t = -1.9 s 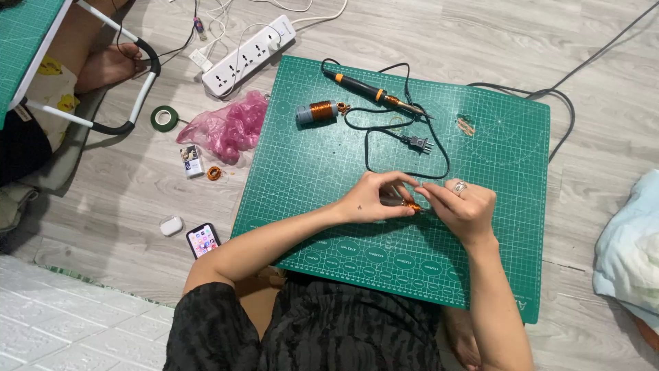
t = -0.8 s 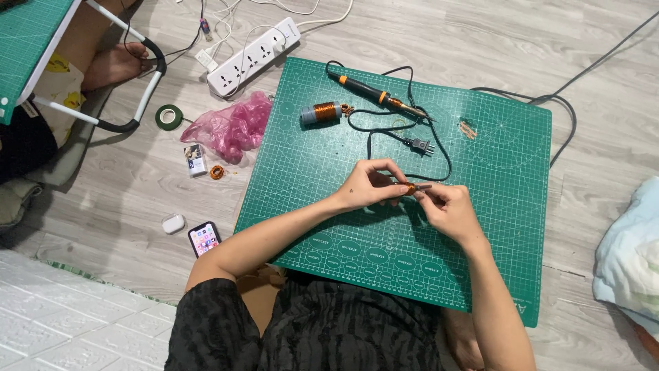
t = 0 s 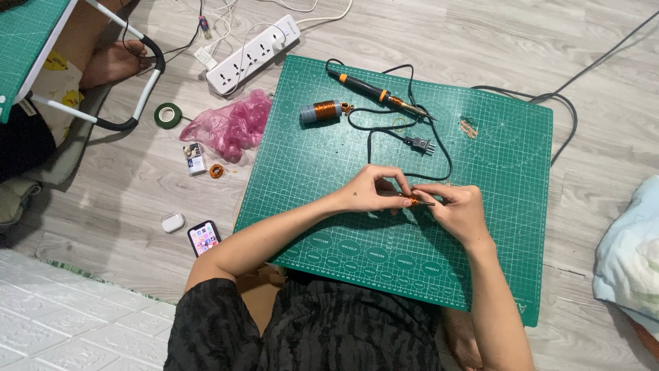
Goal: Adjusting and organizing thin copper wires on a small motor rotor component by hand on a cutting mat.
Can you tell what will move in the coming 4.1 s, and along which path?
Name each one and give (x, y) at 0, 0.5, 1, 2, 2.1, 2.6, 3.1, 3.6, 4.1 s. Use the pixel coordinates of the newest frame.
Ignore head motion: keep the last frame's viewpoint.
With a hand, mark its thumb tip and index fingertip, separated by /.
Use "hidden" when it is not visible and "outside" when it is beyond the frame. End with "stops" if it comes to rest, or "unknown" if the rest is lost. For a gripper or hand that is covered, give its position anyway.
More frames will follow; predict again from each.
small copper-wound motor rotor: (411, 201) (410, 201) (411, 204) (410, 209) (409, 206) (409, 177) (404, 173) (411, 205) (411, 212)
left hand: (410, 202)/(409, 193) (409, 201)/(409, 194) (410, 206)/(411, 197) (410, 216)/(411, 202) (410, 210)/(410, 200) (403, 179)/(401, 170) (402, 172)/(403, 163) (407, 207)/(412, 196) (408, 216)/(413, 178)

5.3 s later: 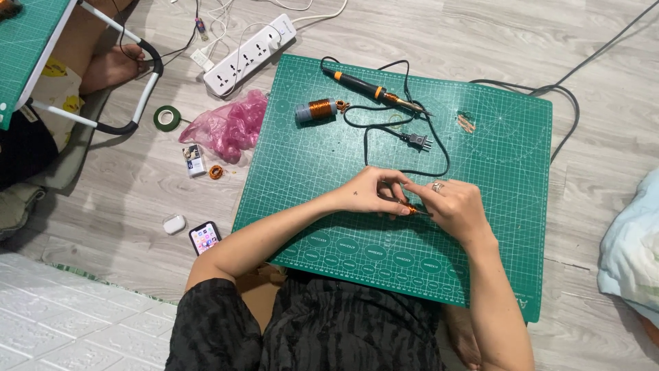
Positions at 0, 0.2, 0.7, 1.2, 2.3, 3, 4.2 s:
small copper-wound motor rotor: (409, 208) (408, 207) (408, 209) (408, 208) (401, 172) (396, 166) (403, 170)
left hand: (406, 213)/(411, 191) (406, 212)/(411, 190) (407, 215)/(408, 201) (407, 210)/(409, 197) (397, 174)/(395, 165) (394, 166)/(393, 161) (400, 174)/(399, 163)
right hand: (421, 184)/(407, 183) (422, 182)/(407, 182) (417, 182)/(417, 183) (423, 179)/(419, 185) (418, 184)/(405, 180) (416, 182)/(417, 172) (425, 186)/(409, 183)

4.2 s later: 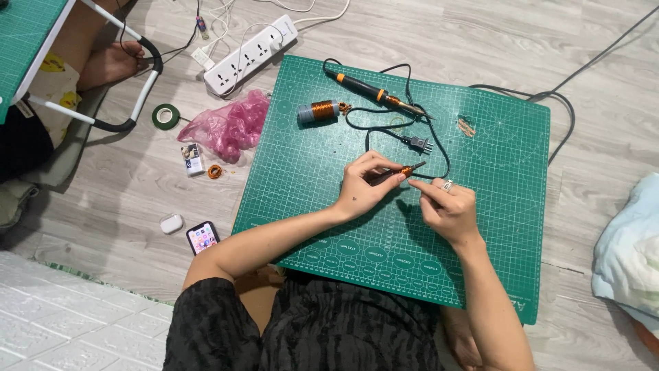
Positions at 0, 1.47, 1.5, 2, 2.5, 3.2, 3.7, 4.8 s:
small copper-wound motor rotor: (405, 171) (403, 173) (403, 173) (400, 171) (399, 176) (399, 178) (399, 179) (399, 184)
left hand: (402, 174)/(401, 164) (399, 173)/(400, 165) (399, 173)/(400, 165) (402, 177)/(400, 163) (401, 180)/(402, 169) (403, 185)/(403, 173) (401, 183)/(403, 173) (400, 188)/(403, 180)
right hand: (427, 187)/(411, 184) (414, 185)/(410, 180) (414, 184)/(410, 179) (415, 183)/(411, 180) (412, 182)/(409, 181) (407, 185)/(406, 184) (406, 186)/(407, 182) (401, 193)/(409, 188)

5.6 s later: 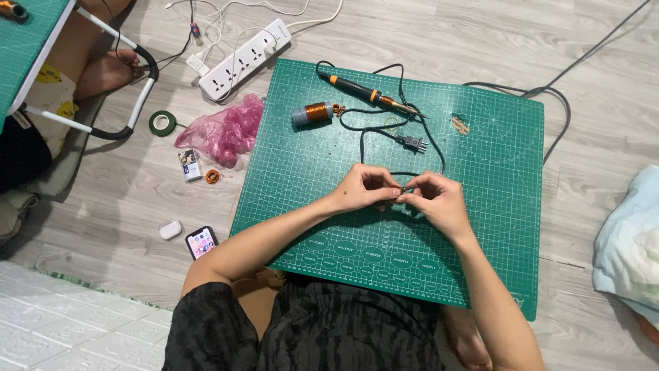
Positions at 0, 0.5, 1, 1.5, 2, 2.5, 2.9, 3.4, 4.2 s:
small copper-wound motor rotor: (396, 190) (395, 181) (394, 176) (396, 179) (398, 189) (398, 193) (396, 190) (397, 185) (395, 175)
left hand: (398, 192)/(399, 189) (395, 184)/(398, 181) (396, 179)/(398, 175) (401, 181)/(402, 176) (408, 194)/(406, 184) (405, 198)/(405, 187) (402, 196)/(402, 185) (402, 190)/(403, 178) (400, 180)/(402, 169)
right hand: (398, 201)/(407, 189) (397, 190)/(404, 187) (403, 184)/(404, 183) (410, 180)/(412, 182) (415, 180)/(416, 188) (420, 183)/(419, 190) (414, 186)/(415, 190) (410, 185)/(414, 186) (414, 179)/(418, 179)

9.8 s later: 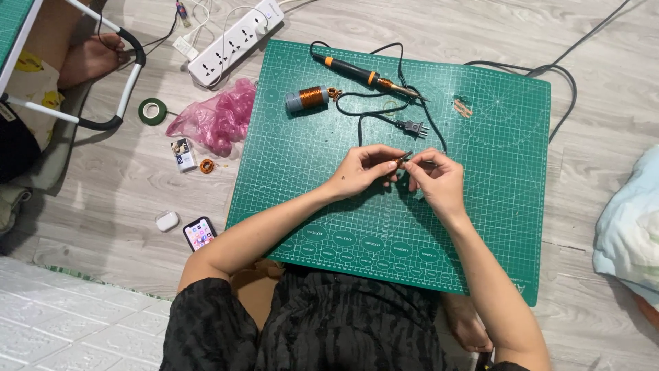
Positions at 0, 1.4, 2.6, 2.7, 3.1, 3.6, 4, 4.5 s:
left hand: (394, 163)/(403, 151) (397, 173)/(402, 156) (401, 182)/(404, 164) (399, 181)/(403, 164) (397, 183)/(403, 170) (395, 165)/(395, 148) (395, 169)/(395, 151) (400, 174)/(401, 157)

